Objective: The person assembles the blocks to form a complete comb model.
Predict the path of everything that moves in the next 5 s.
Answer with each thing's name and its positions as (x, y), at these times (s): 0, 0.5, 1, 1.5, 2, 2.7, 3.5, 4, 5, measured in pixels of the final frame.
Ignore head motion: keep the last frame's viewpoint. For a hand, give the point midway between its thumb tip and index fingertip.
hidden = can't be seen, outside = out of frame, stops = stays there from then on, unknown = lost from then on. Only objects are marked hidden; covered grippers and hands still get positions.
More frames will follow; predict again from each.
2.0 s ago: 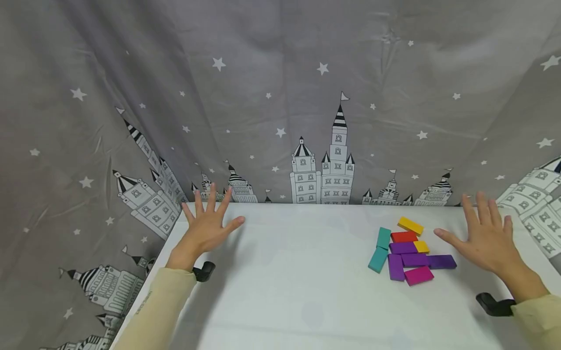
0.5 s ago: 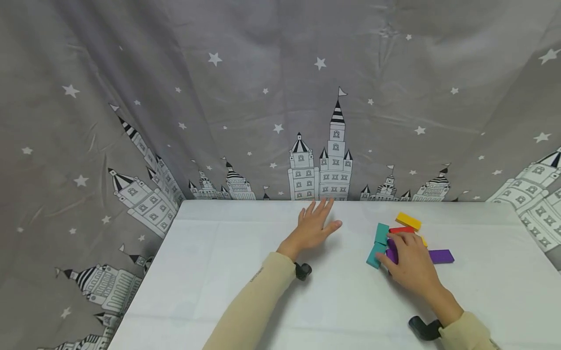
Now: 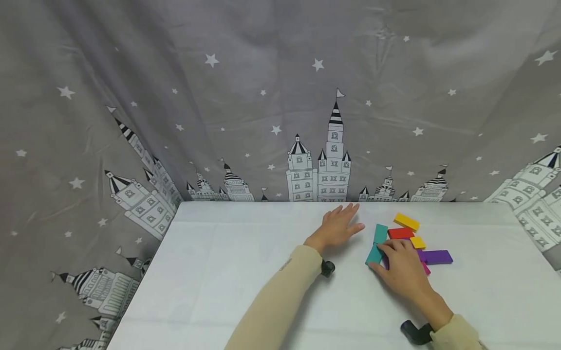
teal block: (380, 234) (381, 234) (377, 234) (370, 234) (362, 228) (325, 225) (309, 230) stops
teal block: (374, 255) (375, 256) (376, 256) (376, 256) (375, 256) (375, 256) (375, 256) (375, 257) (362, 242)
left hand: (350, 214) (370, 227) (369, 232) (361, 232) (351, 226) (315, 223) (298, 228) (296, 225) (297, 232)
right hand: (363, 255) (364, 257) (364, 257) (364, 257) (364, 257) (364, 257) (367, 259) (367, 259) (354, 241)

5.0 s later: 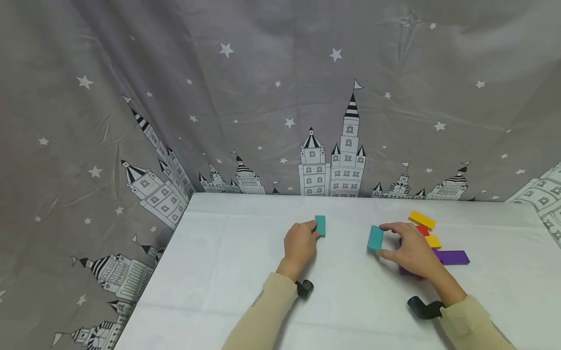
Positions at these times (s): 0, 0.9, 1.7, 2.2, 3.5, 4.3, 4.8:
teal block: (375, 239) (346, 213) (329, 207) (325, 206) stops
right hand: (366, 238) (339, 213) (322, 206) (317, 205) stops

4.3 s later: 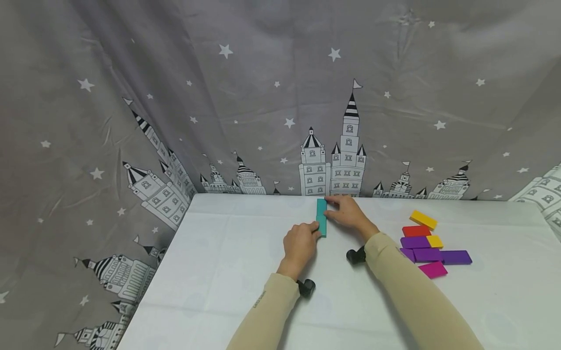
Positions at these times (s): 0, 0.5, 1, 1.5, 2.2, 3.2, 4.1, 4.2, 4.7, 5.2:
purple block: (408, 254) (408, 254) (408, 254) (408, 254) (408, 254) (404, 264) (391, 259) (388, 259) (368, 256) (351, 253)
left hand: (309, 227) (308, 226) (307, 222) (307, 213) (311, 211) (312, 213) unknown
right hand: (314, 204) (316, 202) (340, 199) (373, 211) (394, 255) (391, 265) (381, 260) (377, 259) (358, 255) (341, 252)

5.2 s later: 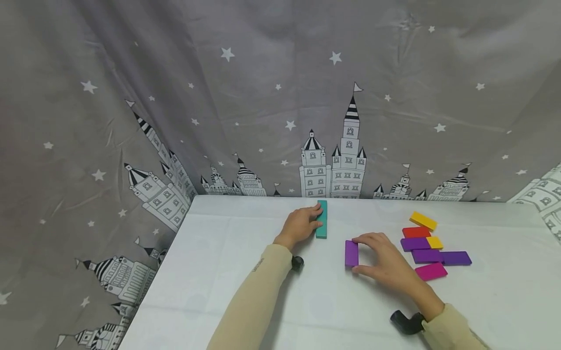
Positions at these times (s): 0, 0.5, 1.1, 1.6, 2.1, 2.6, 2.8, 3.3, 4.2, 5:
purple block: (352, 255) (337, 251) (325, 251) (323, 249) stops
right hand: (342, 254) (326, 251) (315, 250) (312, 250) (311, 249) (310, 248) (310, 248) (309, 247) (312, 247) (378, 227)

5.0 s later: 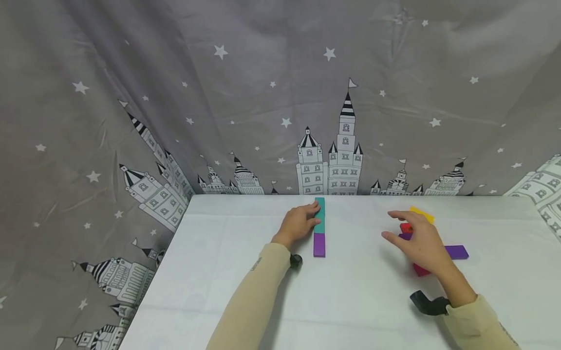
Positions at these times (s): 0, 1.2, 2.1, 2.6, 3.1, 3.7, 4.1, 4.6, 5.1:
small yellow square block: (431, 237) (431, 237) (432, 236) (433, 236) (435, 234) (422, 233) (401, 235) (377, 241) (353, 248)
right hand: (375, 223) (423, 230) (423, 237) (424, 237) (426, 236) (413, 235) (393, 236) (369, 242) (345, 248)

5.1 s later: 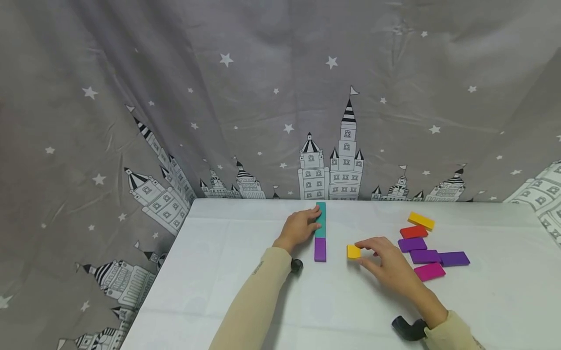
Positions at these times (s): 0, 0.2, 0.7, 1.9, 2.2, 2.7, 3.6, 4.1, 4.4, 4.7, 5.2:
small yellow square block: (354, 252) (345, 256) (329, 265) (321, 269) stops
right hand: (346, 253) (336, 256) (320, 264) (313, 269) (312, 268) (312, 267) (360, 229) (398, 216) (406, 214) (409, 219) (413, 222)

